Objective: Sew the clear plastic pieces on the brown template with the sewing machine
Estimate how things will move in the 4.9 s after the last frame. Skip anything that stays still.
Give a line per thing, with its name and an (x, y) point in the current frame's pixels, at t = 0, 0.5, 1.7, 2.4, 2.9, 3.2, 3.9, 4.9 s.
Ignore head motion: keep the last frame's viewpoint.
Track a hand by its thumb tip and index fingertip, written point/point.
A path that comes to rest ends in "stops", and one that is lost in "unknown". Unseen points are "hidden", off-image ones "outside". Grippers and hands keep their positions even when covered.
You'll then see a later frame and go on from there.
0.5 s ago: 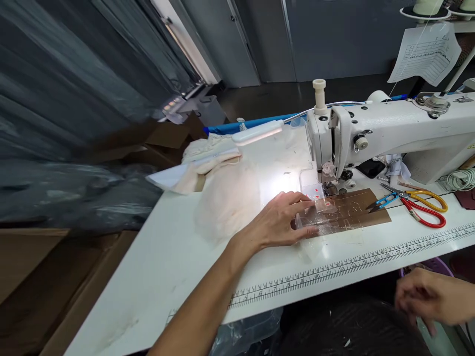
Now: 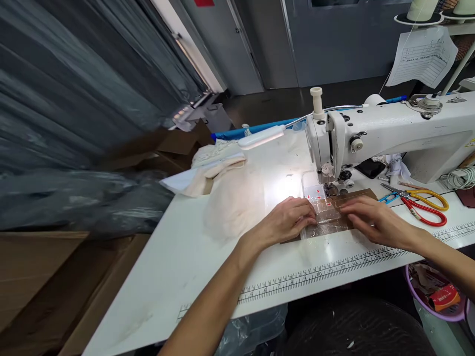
translucent sheer piece: (321, 222) (318, 219) (320, 232) (313, 207) (319, 206) (321, 206) stops
left hand: (315, 216)/(314, 220) (319, 349)/outside (311, 210)/(305, 215) (314, 184)/(312, 177) (322, 217)/(322, 217) stops
right hand: (350, 215)/(339, 214) (340, 211)/(327, 215) (324, 218)/(330, 227) (329, 207)/(321, 203) (332, 206)/(320, 203) (336, 204)/(323, 201) stops

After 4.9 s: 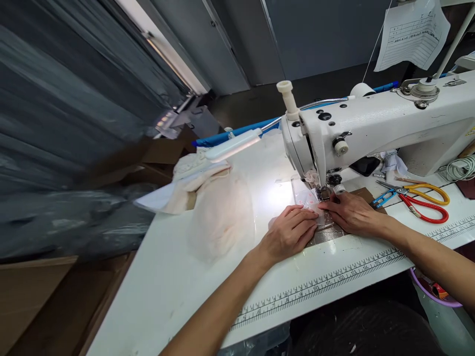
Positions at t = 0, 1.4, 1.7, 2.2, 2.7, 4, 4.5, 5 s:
left hand: (315, 225)/(319, 225) (314, 229)/(313, 210) (312, 226)/(312, 211) (311, 225)/(314, 206) (318, 226)/(316, 206) (315, 212)/(319, 196) (310, 211)/(312, 206) (314, 229)/(320, 223)
right hand: (331, 212)/(318, 208) (334, 220)/(317, 220) (334, 220)/(317, 220) (334, 221)/(317, 221) (334, 221)/(317, 221) (331, 216)/(316, 213) stops

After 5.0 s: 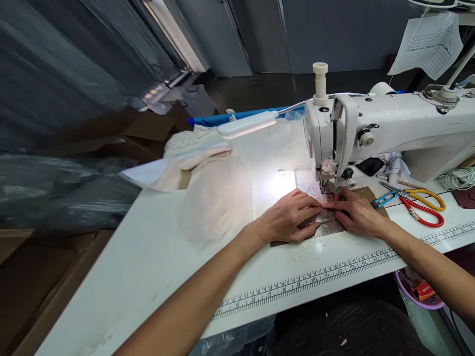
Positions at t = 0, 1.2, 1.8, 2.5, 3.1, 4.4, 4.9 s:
translucent sheer piece: (316, 201) (313, 190) (310, 184) (306, 176) (306, 174) (302, 174) (295, 171)
left hand: (317, 221)/(323, 216) (314, 221)/(322, 209) (316, 216)/(321, 203) (319, 212)/(318, 196) (319, 210)/(321, 187) (308, 187)/(307, 170) unknown
right hand: (334, 210)/(320, 205) (333, 206)/(319, 199) (330, 204)/(321, 198) (338, 183)/(340, 194) (346, 205)/(335, 198) (348, 206)/(336, 199) (351, 207)/(338, 202)

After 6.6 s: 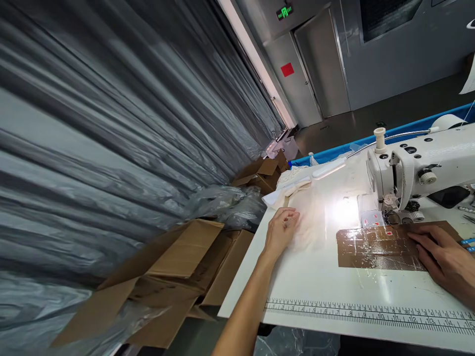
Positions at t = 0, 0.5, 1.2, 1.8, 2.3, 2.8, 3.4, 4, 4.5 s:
translucent sheer piece: (306, 222) (371, 256) (376, 248) (377, 241) (371, 232) (367, 234) (380, 229) stops
left hand: (298, 214)/(299, 219) (386, 263)/(385, 265) (376, 248)/(367, 249) (387, 228)/(376, 232) (369, 209)/(363, 217) (362, 206)/(370, 207) (383, 235)/(382, 221) (380, 234)/(384, 238) (382, 237)/(385, 242)
right hand: (418, 244)/(405, 234) (420, 242)/(404, 232) (405, 265)/(391, 244) (382, 245)/(373, 224) (390, 237)/(391, 241) (388, 225)/(389, 231) (393, 234)/(392, 230) (402, 229)/(396, 232) (395, 233)/(382, 226)

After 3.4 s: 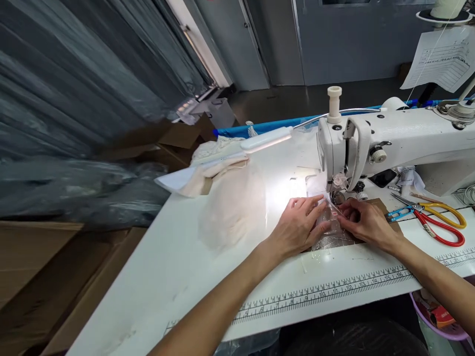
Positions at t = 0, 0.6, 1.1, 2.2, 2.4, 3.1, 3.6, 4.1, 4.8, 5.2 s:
translucent sheer piece: (327, 214) (326, 213) (326, 211) (325, 214) (326, 214) (326, 215) (324, 214) (324, 212) (324, 205) (324, 204)
left hand: (329, 220)/(330, 205) (327, 219)/(330, 222) (328, 222)/(331, 226) (328, 223)/(329, 227) (330, 223)/(331, 225) (329, 222)/(329, 224) (326, 217)/(329, 211) (328, 220)/(329, 209) (329, 212)/(330, 201) (328, 213)/(332, 203)
right hand: (339, 217)/(338, 213) (347, 212)/(341, 215) (340, 216)/(328, 210) (340, 218)/(329, 212) (344, 213)/(331, 207) (345, 227)/(330, 227) (345, 228)/(330, 228) (345, 227)/(332, 227) (343, 222)/(331, 219) (343, 223)/(330, 219)

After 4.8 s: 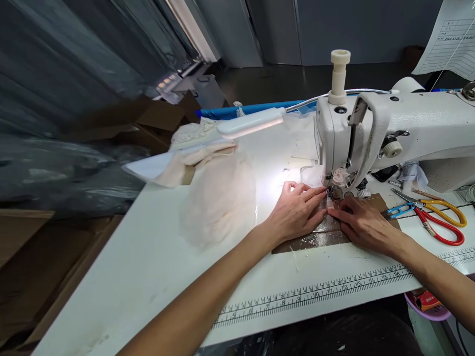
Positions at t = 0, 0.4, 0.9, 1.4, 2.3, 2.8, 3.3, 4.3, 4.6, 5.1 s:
translucent sheer piece: (321, 200) (321, 198) (319, 196) (320, 197) (323, 205) (320, 198) (319, 195) (314, 181) stops
left hand: (325, 208)/(327, 196) (325, 209)/(329, 198) (325, 209)/(328, 197) (322, 202)/(321, 190) (326, 226)/(327, 224) (326, 231)/(329, 226) (324, 228)/(328, 220) (327, 222)/(326, 205) (328, 221)/(322, 205) (328, 216)/(327, 192)
right hand: (340, 219)/(327, 215) (340, 220)/(326, 215) (341, 218)/(328, 215) (342, 217)/(326, 214) (341, 217)/(327, 212) (342, 217)/(327, 212) (340, 214)/(325, 206) (340, 207)/(332, 204) (347, 189)/(344, 199) (350, 200)/(345, 198)

